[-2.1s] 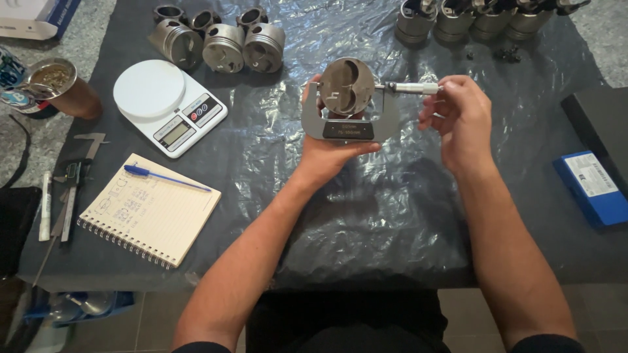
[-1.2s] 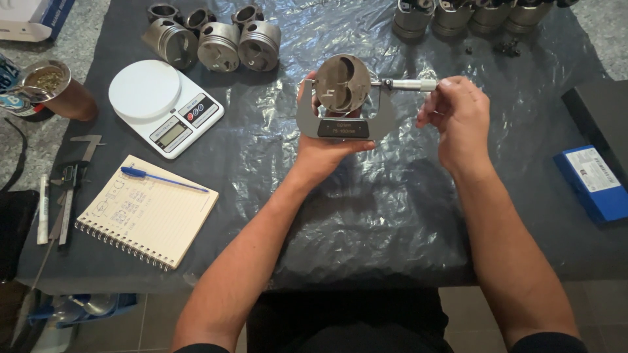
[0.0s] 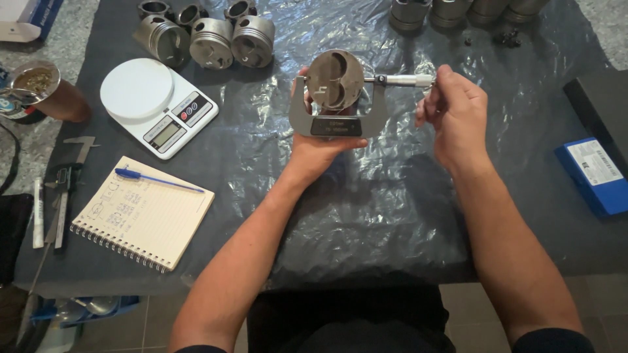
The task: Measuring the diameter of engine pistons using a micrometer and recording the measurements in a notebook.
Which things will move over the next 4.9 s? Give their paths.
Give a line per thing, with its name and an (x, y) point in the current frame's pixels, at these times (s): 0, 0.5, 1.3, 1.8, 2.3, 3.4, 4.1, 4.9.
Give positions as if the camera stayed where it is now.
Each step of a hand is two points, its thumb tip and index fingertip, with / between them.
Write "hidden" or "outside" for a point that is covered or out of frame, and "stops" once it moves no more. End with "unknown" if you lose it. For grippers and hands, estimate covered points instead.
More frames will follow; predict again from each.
right hand: (444, 68)/(433, 98) (436, 80)/(432, 83) (443, 75)/(430, 85) (440, 81)/(430, 90) (437, 86)/(430, 83) (436, 89)/(430, 83) (440, 84)/(429, 90) (436, 88)/(430, 85)

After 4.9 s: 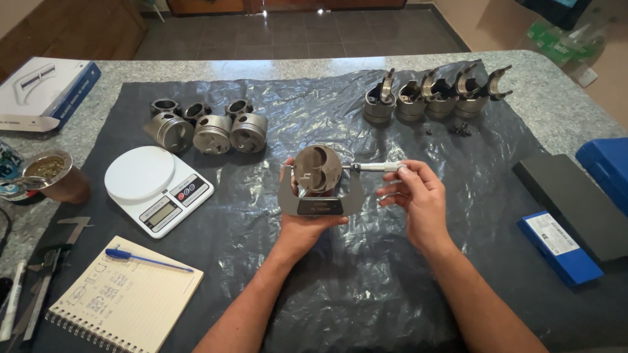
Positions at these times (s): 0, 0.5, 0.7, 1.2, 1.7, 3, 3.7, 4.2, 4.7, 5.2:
right hand: (403, 169)/(399, 167) (405, 167)/(396, 171) (402, 168)/(396, 166) (403, 170)/(398, 165) (404, 167)/(399, 171) (407, 163)/(401, 177) (408, 161)/(402, 179) (410, 162)/(405, 182) (408, 161)/(401, 182) (406, 168)/(399, 165)

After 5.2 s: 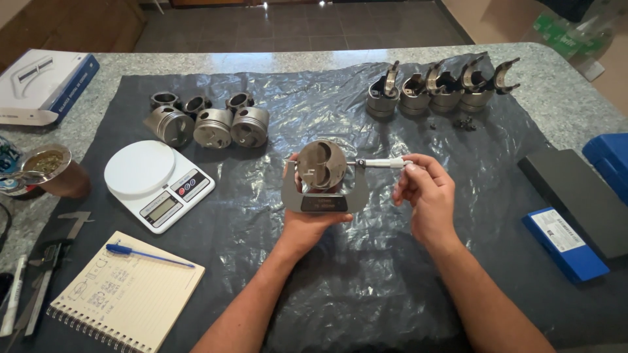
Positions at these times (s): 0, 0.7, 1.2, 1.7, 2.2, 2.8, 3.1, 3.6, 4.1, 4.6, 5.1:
metal piston with connecting rod: (322, 165) (323, 165) (323, 165) (324, 166) (328, 168) (327, 177) (332, 186) (327, 194) (343, 204) (354, 222) (344, 225)
gray outside micrometer: (329, 201) (329, 201) (330, 202) (330, 203) (334, 204) (338, 207) (342, 214) (353, 222) (432, 215) (430, 232) (424, 242)
left hand: (348, 216)/(291, 154) (351, 216)/(292, 155) (354, 219)/(293, 155) (355, 220)/(296, 155) (353, 222)/(298, 157) (349, 228)/(307, 161) (348, 240)/(312, 168) (331, 208)/(319, 172) (344, 223)/(349, 192) (353, 247)/(365, 216) (318, 250)/(323, 204)
right hand: (410, 164)/(403, 160) (411, 164)/(405, 164) (412, 161)/(403, 169) (414, 158)/(407, 176) (411, 161)/(397, 170) (392, 174)/(387, 166) (372, 207)/(366, 191) (379, 216)/(371, 195) (450, 191)/(438, 173) (428, 205)/(470, 179) (405, 175)/(403, 168)

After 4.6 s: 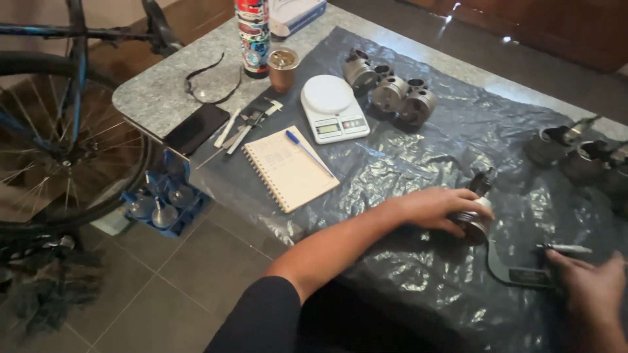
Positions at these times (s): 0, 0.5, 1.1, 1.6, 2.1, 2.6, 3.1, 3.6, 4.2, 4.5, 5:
blue ballpoint pen: (309, 153) (309, 153) (303, 150) (316, 120) (323, 125) stops
left hand: (461, 236)/(491, 217) (439, 217)/(469, 183) (268, 151)/(266, 149) (271, 171)/(265, 157) stops
right hand: (546, 251)/(608, 255) (545, 210)/(547, 204) (309, 164)/(318, 157) (308, 131)/(308, 130) (303, 143)/(303, 139) (302, 143)/(302, 139) (304, 141)/(304, 137) stops

